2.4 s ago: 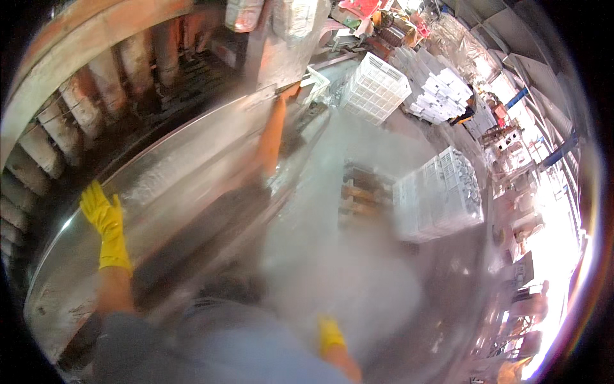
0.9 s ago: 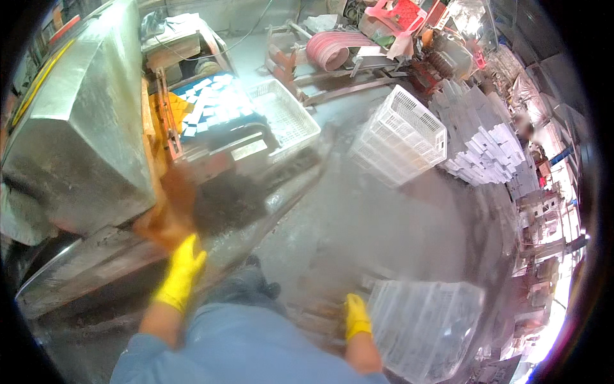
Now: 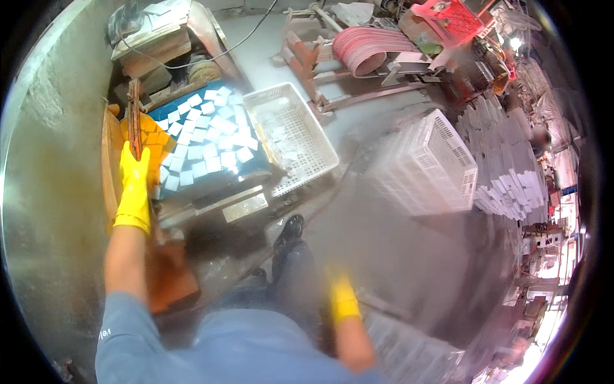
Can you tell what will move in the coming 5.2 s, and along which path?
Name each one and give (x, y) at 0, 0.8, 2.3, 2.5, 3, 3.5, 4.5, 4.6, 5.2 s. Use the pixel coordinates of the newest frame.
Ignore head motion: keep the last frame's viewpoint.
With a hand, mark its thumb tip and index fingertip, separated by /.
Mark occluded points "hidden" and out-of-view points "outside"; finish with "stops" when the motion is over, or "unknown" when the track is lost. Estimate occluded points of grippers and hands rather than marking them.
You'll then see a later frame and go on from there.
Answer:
corded blower with long taped nozzle: (125, 21) hidden hidden (133, 43) (283, 152) (301, 172) (290, 155) stops
left hand: (144, 150)/(126, 142) (140, 155)/(127, 156) (148, 152)/(132, 155) (148, 152)/(132, 156) (148, 153)/(134, 158) (153, 159)/(140, 166) (151, 164)/(137, 174) stops
right hand: (324, 267)/(329, 262) (209, 186)/(197, 171) (125, 1)/(118, 13) (141, 13)/(133, 29) (278, 118)/(280, 128) (285, 139)/(296, 148) (270, 128)/(284, 133) stops

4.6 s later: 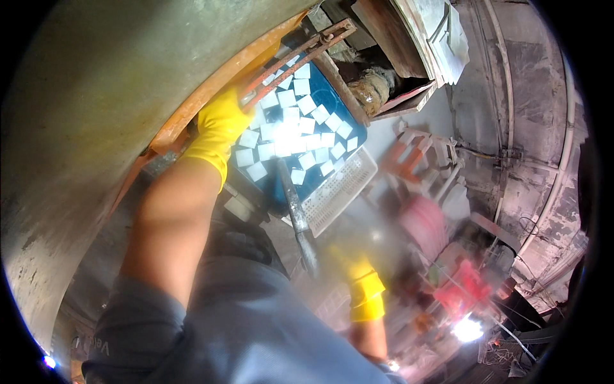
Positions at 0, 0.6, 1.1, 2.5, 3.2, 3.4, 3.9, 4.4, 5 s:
corded blower with long taped nozzle: (310, 261) (308, 264) (304, 265) (279, 272) (266, 277) (263, 278) (255, 281) (248, 279) (254, 276)
left hand: (256, 108)/(235, 85) (256, 107)/(236, 86) (254, 104)/(237, 86) (255, 102)/(235, 83) (256, 100)/(236, 82) (257, 100)/(238, 81) (260, 99)/(240, 82) (256, 99)/(238, 82) (240, 94)/(224, 79)
right hand: (328, 248)/(327, 248) (327, 254)/(325, 253) (324, 258)/(324, 255) (301, 272)/(303, 268) (288, 275)/(287, 276) (283, 277)/(284, 278) (278, 280)/(276, 284) (271, 277)/(268, 280) (279, 272)/(271, 277)

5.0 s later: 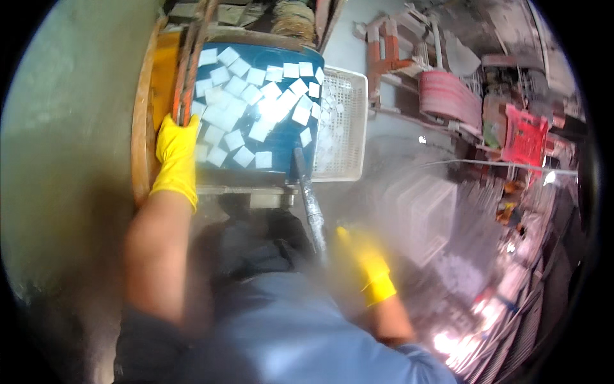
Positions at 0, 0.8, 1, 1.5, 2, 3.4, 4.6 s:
corded blower with long taped nozzle: (321, 248) (341, 224) (340, 219) (351, 186) (343, 153) hidden hidden
left hand: (196, 116)/(177, 117) (180, 122)/(165, 119) (179, 122)/(164, 118) (180, 126)/(161, 122) (186, 125)/(165, 123) (193, 130)/(170, 127) (201, 138)/(164, 122)
right hand: (339, 230)/(338, 238) (343, 224)/(341, 235) (341, 222)/(341, 233) (344, 175)/(349, 180) (347, 142)/(346, 156) (308, 85)/(317, 81) (298, 157)/(306, 156)

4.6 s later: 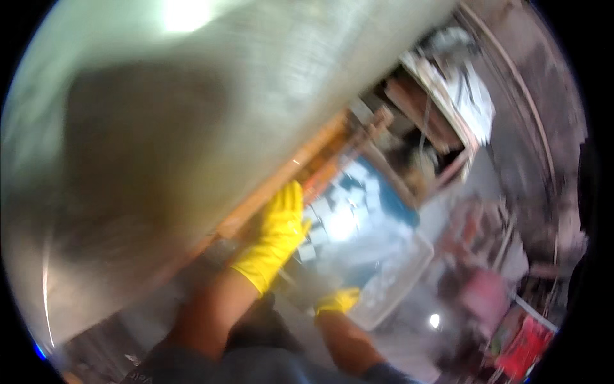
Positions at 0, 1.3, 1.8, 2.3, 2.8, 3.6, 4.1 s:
left hand: (309, 221)/(296, 185) (191, 338)/(183, 334) (146, 318)/(146, 316) (102, 253)/(104, 250) (87, 222)/(90, 223) (68, 174)/(71, 175) (62, 162)/(63, 167)
right hand: (351, 284)/(356, 287) (227, 273)/(229, 262) (107, 223)/(106, 198) (112, 131)/(111, 99) (90, 102)/(95, 81) (86, 91)/(88, 87) (81, 69)/(81, 60)

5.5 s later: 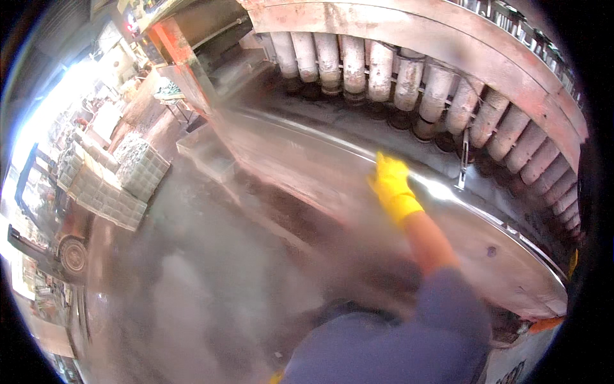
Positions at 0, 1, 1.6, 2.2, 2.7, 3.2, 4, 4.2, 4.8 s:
left hand: (277, 355)/(274, 356) (196, 264)/(197, 266) (209, 161)/(214, 158) (261, 113)/(262, 108) (264, 121)/(265, 118) (256, 126)/(258, 123) (250, 133)/(250, 130) (249, 134)/(249, 131) (257, 124)/(257, 122)
right hand: (371, 176)/(380, 156) (327, 135)/(348, 131) (321, 131)/(338, 134) (336, 132)/(346, 145) (343, 139)/(353, 152) (368, 176)/(382, 191) (357, 193)/(378, 205) (361, 198)/(383, 209) (369, 179)/(392, 192)

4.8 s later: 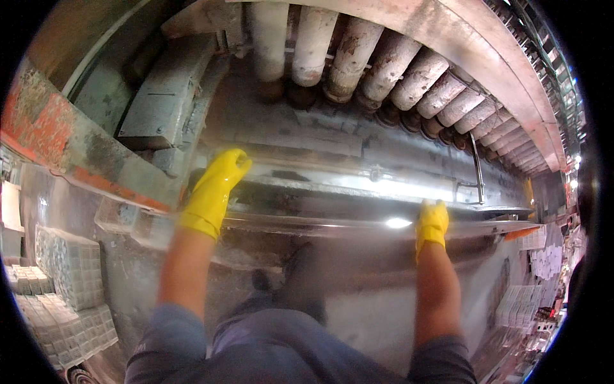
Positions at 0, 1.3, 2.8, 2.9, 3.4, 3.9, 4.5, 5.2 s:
left hand: (248, 161)/(241, 156) (253, 133)/(246, 127) (256, 135)/(248, 125) (257, 138)/(248, 128) (254, 149)/(246, 139) (253, 161)/(245, 150) (249, 180)/(242, 168) (249, 185)/(241, 173)
right hand: (425, 199)/(439, 202) (422, 168)/(434, 173) (423, 167)/(434, 173) (423, 169)/(434, 175) (424, 181)/(437, 183) (424, 192)/(438, 195) (425, 208)/(438, 210) (425, 213)/(438, 214)

